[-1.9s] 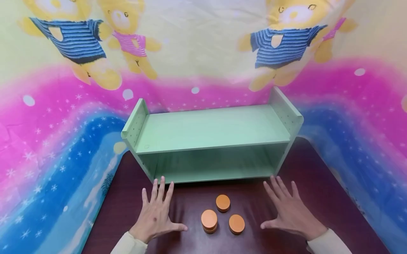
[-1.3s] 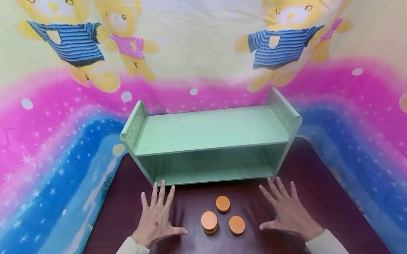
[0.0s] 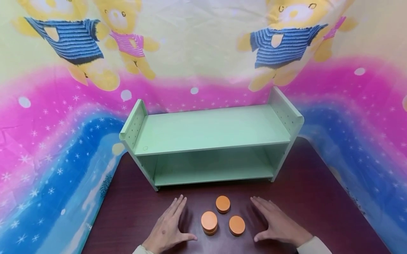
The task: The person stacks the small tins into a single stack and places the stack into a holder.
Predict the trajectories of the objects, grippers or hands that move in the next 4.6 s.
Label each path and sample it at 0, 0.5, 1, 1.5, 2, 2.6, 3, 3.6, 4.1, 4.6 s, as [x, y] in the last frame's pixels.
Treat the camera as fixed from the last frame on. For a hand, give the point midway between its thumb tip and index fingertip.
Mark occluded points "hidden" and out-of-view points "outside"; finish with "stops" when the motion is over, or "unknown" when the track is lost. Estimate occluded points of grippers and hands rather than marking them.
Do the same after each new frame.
left hand: [193, 218] [196, 218] [200, 221] [204, 223] [207, 223] stops
right hand: [255, 219] [252, 220] [248, 221] [246, 223] [243, 224] [240, 224] [240, 226] [239, 225] [238, 223] [236, 222]

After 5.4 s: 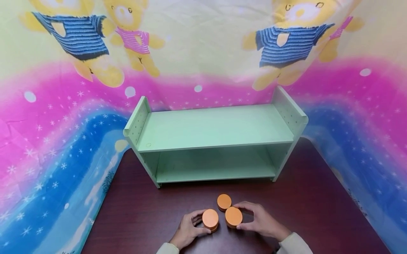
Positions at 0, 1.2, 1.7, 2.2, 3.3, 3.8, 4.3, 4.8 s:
round orange tin: [233, 217] [226, 213] [223, 213] [220, 214] [213, 214] stops
right hand: [236, 217] [229, 214] [225, 213] [221, 214] [216, 214] [214, 214] stops

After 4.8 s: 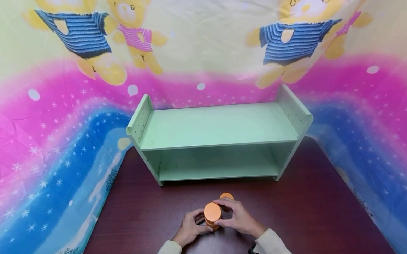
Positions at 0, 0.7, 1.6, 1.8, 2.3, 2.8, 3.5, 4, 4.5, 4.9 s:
right hand: [215, 213] [215, 213] [222, 212] [223, 212] [227, 211] [229, 209] [230, 203] stops

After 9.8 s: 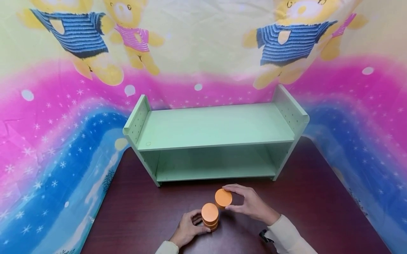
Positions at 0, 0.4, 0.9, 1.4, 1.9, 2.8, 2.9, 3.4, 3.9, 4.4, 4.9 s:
round orange tin: [223, 198] [222, 199] [219, 203] [214, 206] [212, 207] stops
right hand: [226, 199] [224, 200] [222, 204] [217, 207] [214, 209] [213, 209] unknown

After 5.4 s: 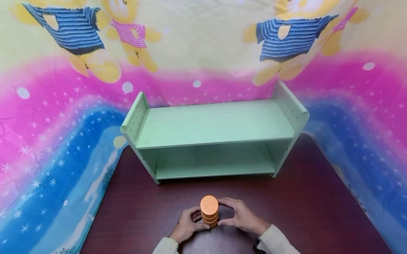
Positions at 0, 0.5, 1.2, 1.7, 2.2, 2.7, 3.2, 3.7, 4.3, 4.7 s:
stack of two orange tins: [211, 224] [211, 224] [211, 224] [211, 224] [211, 224] [211, 224] [211, 224] [211, 220] [213, 216] [214, 213]
round orange tin: [210, 217] [210, 217] [210, 217] [210, 217] [210, 217] [210, 217] [210, 217] [211, 213] [213, 209] [214, 204]
round orange tin: [209, 206] [209, 206] [209, 206] [209, 206] [209, 206] [209, 206] [209, 206] [211, 202] [213, 197] [214, 193]
left hand: [211, 219] [210, 219] [211, 219] [210, 219] [211, 219] [211, 220] [212, 220] [212, 218] [215, 214] [215, 211]
right hand: [218, 213] [218, 215] [215, 218] [213, 218] [212, 219] [212, 219] [212, 219] [213, 217] [215, 213] [216, 209]

